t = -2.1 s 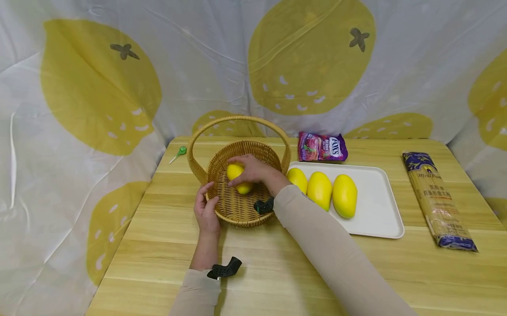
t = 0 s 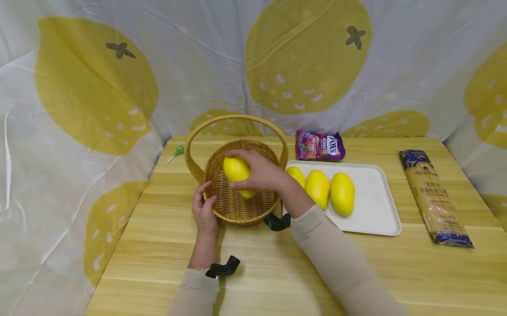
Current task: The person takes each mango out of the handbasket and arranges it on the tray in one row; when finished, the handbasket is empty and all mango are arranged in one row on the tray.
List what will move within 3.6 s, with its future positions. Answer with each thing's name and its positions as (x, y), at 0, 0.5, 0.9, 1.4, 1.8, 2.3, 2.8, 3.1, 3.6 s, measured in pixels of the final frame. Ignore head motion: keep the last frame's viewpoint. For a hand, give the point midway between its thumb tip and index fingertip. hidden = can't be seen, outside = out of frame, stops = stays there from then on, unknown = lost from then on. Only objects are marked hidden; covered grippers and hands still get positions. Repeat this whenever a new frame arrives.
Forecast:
yellow mango: (240, 176) (253, 191) (277, 200) (312, 195) (338, 186) (369, 178) (375, 187) (372, 195) (369, 195)
right hand: (223, 170) (238, 186) (265, 195) (302, 185) (331, 171) (365, 162) (369, 173) (369, 182) (370, 182)

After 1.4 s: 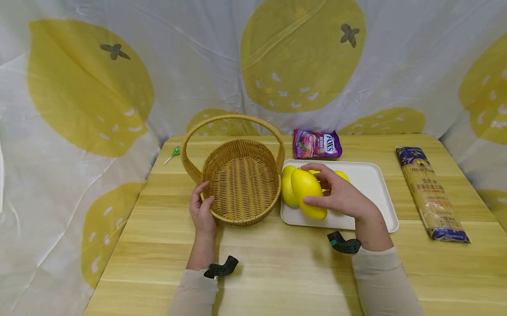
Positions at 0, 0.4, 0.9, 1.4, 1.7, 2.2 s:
yellow mango: (309, 194) (335, 185) (365, 176) (372, 185) (369, 193) (366, 193)
right hand: (299, 184) (328, 169) (361, 160) (366, 171) (366, 180) (367, 180)

